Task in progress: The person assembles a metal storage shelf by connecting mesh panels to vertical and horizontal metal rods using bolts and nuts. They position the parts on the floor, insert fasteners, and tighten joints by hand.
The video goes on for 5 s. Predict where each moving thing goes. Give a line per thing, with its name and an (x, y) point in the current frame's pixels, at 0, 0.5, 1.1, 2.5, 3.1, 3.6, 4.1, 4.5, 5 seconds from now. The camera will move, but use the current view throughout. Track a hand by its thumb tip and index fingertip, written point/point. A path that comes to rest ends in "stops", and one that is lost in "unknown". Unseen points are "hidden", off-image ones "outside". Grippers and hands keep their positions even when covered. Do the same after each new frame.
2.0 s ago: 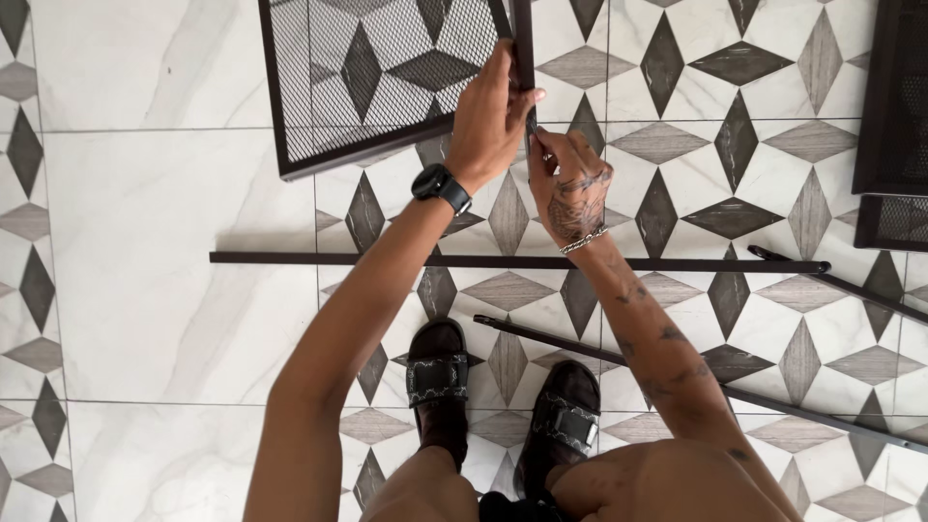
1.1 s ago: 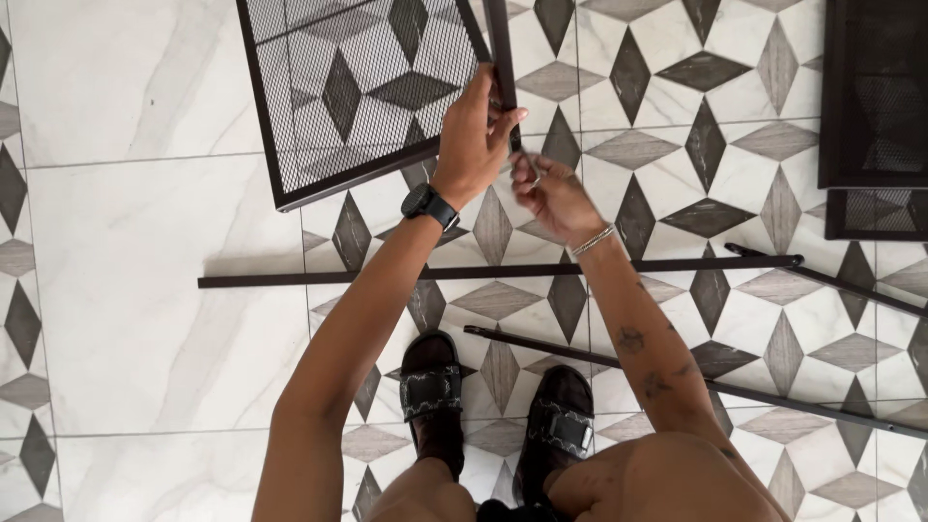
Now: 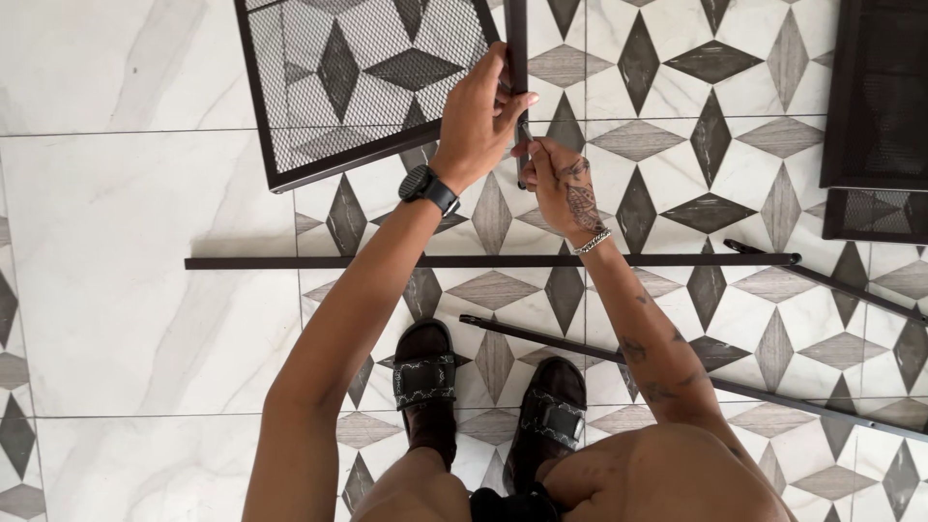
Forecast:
left hand: (541, 92)/(522, 57) (546, 89)/(528, 51) (544, 87)/(522, 46) (537, 92)/(516, 60) (529, 85)/(525, 80) stops
right hand: (533, 142)/(515, 158) (527, 132)/(510, 145) (544, 148)/(516, 143) (565, 149)/(534, 139) (560, 145)/(535, 151) (525, 163)/(526, 153) (551, 149)/(525, 155) (542, 151)/(541, 141) (566, 138)/(524, 148)

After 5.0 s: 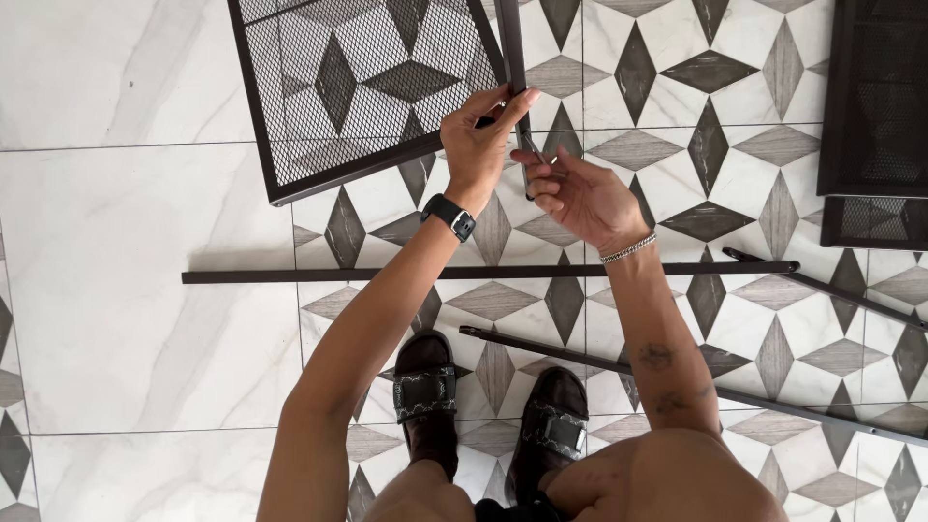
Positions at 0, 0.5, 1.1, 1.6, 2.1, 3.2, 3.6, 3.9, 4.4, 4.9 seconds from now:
right hand: (564, 151)/(522, 161) (532, 162)/(529, 160) (537, 166)/(528, 162) (547, 159)/(541, 157) (529, 156)/(533, 139) (543, 165)/(531, 170) (537, 160)/(523, 157) (560, 155)/(523, 158) (540, 160)/(524, 150) (539, 169)/(535, 167)

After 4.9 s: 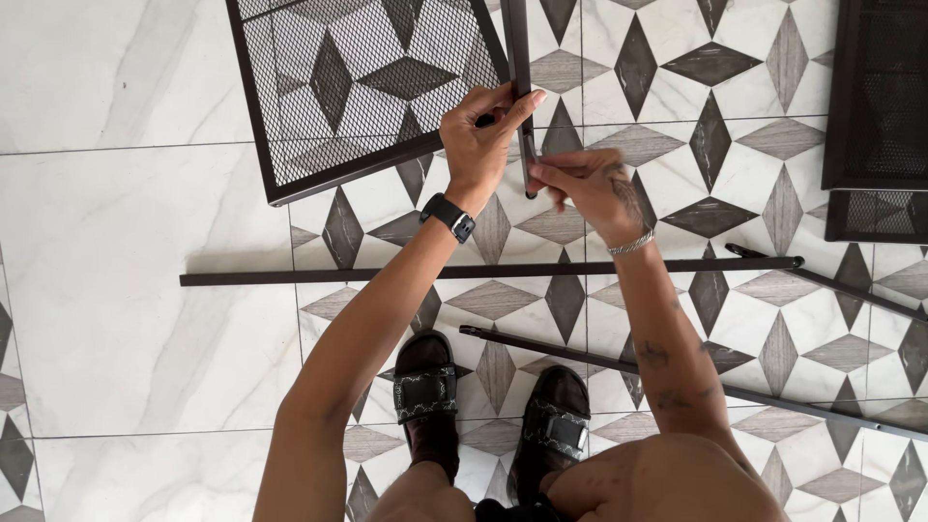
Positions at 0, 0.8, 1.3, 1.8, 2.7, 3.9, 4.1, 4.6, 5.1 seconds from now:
straight black metal rod: (519, 64) (515, 62) (517, 62) (520, 62) (524, 61) (515, 63) (516, 67) (514, 68) (469, 78)
small silver hex key: (532, 160) (529, 169) (532, 167) (530, 164) (532, 162) (530, 157) (533, 162) (540, 167) (513, 172)
left hand: (538, 101)/(527, 87) (534, 102)/(526, 90) (536, 103)/(527, 91) (538, 103)/(527, 91) (539, 105)/(530, 90) (534, 104)/(524, 90) (531, 106)/(523, 90) (533, 106)/(523, 93) (507, 129)/(499, 120)
right hand: (538, 166)/(533, 164) (536, 158)/(531, 163) (539, 148)/(527, 156) (539, 150)/(526, 161) (539, 151)/(527, 161) (536, 166)/(516, 167) (531, 177)/(534, 164) (543, 150)/(516, 157) (509, 173)/(510, 179)

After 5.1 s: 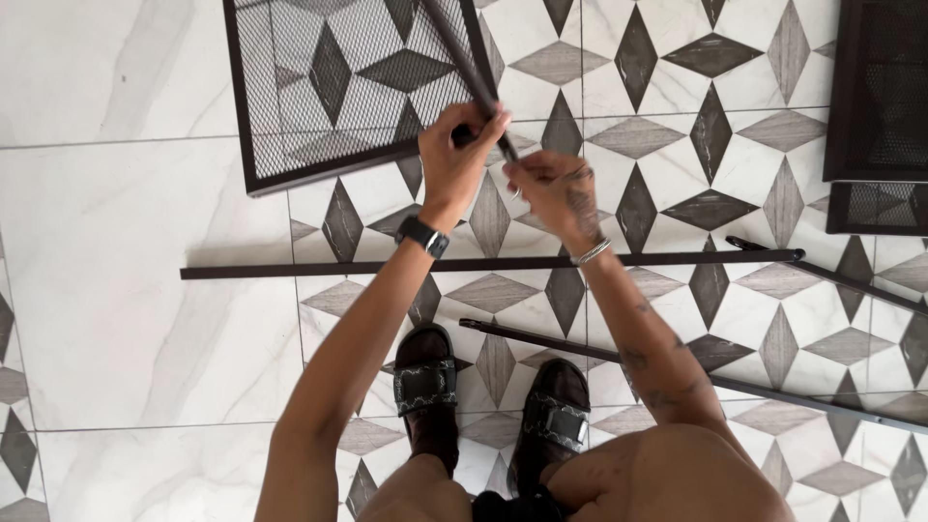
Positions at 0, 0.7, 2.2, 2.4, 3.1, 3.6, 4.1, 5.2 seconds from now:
black framed mesh shelf panel: (355, 83) (366, 113) (379, 127) (380, 131) (395, 135) stops
straight black metal rod: (467, 70) (304, 174) (423, 206) (425, 208) (421, 216) (410, 225) (412, 224) (419, 218)
small silver hex key: (512, 164) (486, 199) (505, 197) (513, 197) (517, 201) (524, 208) stops
small black bolt: hidden (485, 187) (501, 187) (509, 187) (514, 189) (517, 197) (520, 194) (522, 190)
left hand: (505, 121)/(498, 112) (464, 177)/(455, 172) (474, 209)/(462, 184) (458, 202)/(458, 184) (483, 215)/(481, 187) (497, 205)/(489, 183) (498, 202)/(490, 182) (503, 198)/(506, 167)
right hand: (508, 166)/(508, 171) (484, 207)/(491, 209) (505, 204)/(505, 206) (516, 202)/(512, 202) (516, 203)/(512, 204) (526, 211)/(522, 212) (526, 210)/(522, 211) (538, 208)/(522, 212)

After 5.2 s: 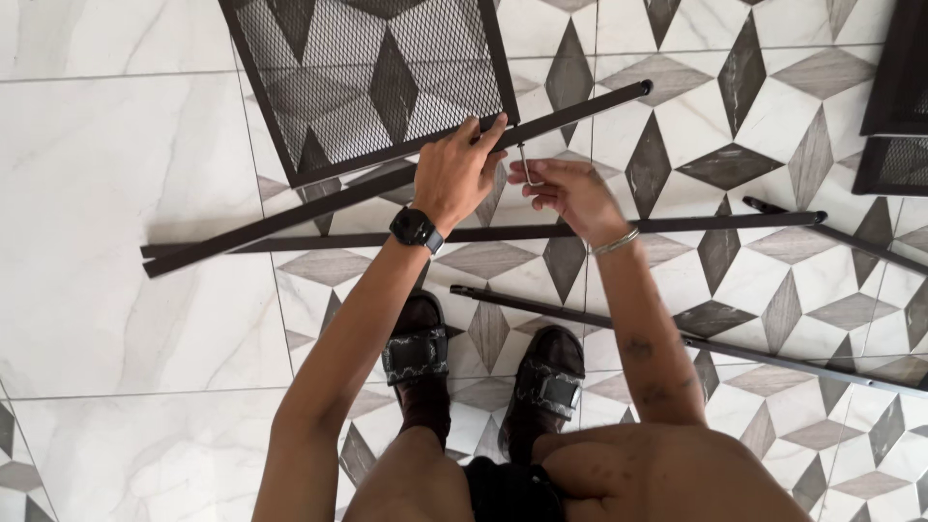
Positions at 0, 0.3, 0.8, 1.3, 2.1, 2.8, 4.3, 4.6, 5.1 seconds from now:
black framed mesh shelf panel: (377, 78) (375, 77) (375, 77) (371, 75) (365, 71) (367, 66) stops
straight black metal rod: (403, 177) (406, 173) (404, 177) (398, 183) (396, 182) (402, 182) (446, 152) stops
left hand: (499, 154)/(503, 118) (496, 152)/(503, 114) (500, 154)/(504, 119) (496, 156)/(500, 120) (498, 157)/(503, 113) (492, 162)/(504, 110) (510, 145)/(516, 97) (506, 150)/(518, 94) (495, 147)/(515, 102)
right hand: (539, 167)/(520, 171) (528, 164)/(513, 165) (520, 167)/(522, 166) (520, 162)/(518, 159) (517, 163)/(519, 167) (527, 140)/(513, 151) (524, 139)/(528, 140) (519, 136)/(516, 144) (519, 140)/(514, 142)

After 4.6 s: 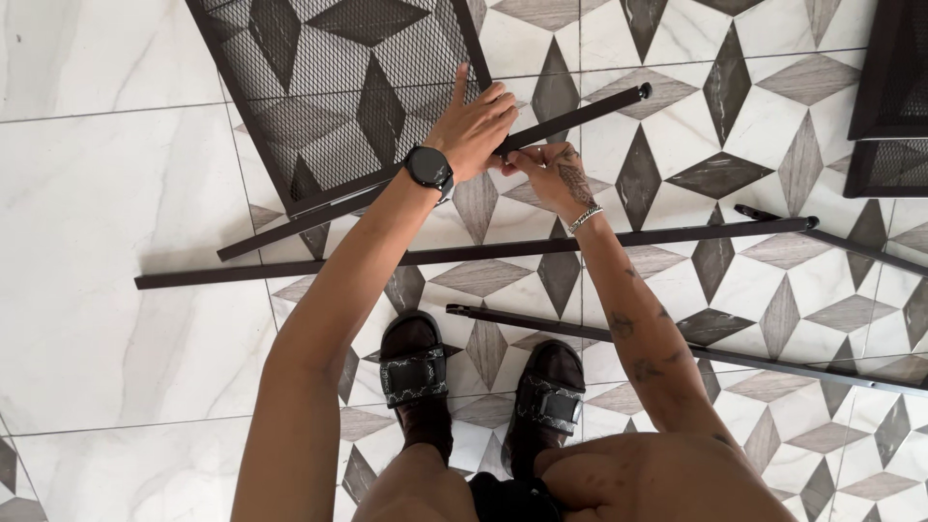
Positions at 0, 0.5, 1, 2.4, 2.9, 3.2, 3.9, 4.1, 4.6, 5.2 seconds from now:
black framed mesh shelf panel: (355, 90) (355, 94) (353, 90) outside outside stops
straight black metal rod: (435, 173) (435, 175) (439, 170) (409, 188) outside stops
small black bolt: (505, 160) (501, 162) (513, 156) (728, 218) outside hidden hidden hidden hidden hidden
left hand: (496, 168)/(505, 113) (484, 165)/(502, 120) (484, 160)/(503, 116) (510, 142)/(526, 108) unknown
right hand: (508, 154)/(505, 162) (508, 158)/(504, 160) (510, 163)/(514, 157) (722, 224)/(731, 221) outside unknown

